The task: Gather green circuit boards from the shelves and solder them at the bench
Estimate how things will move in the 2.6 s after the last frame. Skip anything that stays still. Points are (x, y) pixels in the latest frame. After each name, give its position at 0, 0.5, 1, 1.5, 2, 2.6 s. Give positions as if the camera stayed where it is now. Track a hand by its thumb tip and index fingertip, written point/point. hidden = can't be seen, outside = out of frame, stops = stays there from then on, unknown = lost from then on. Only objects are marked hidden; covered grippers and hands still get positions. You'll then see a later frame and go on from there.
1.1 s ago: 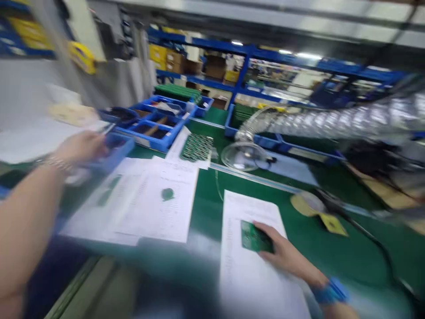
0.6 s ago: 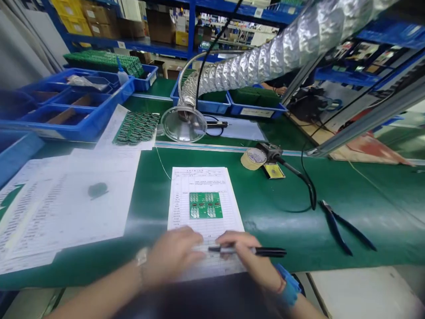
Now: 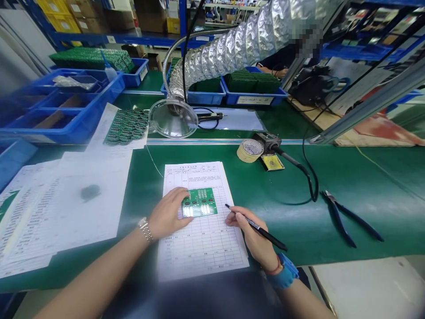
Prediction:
green circuit board: (199, 202) (215, 203) (197, 188) (204, 205) stops
black pen: (256, 228) (262, 211) (216, 192) (196, 183) (221, 168) (218, 204)
left hand: (191, 217)/(190, 198) (189, 242)/(186, 206) (188, 247)/(181, 212) (170, 175)/(170, 177) (169, 166)/(165, 150) (185, 220)/(180, 183)
right hand: (239, 214)/(232, 210) (235, 197)/(241, 194) (212, 187)/(217, 184) (195, 178)/(196, 177) (217, 169)/(219, 168) (202, 199)/(205, 200)

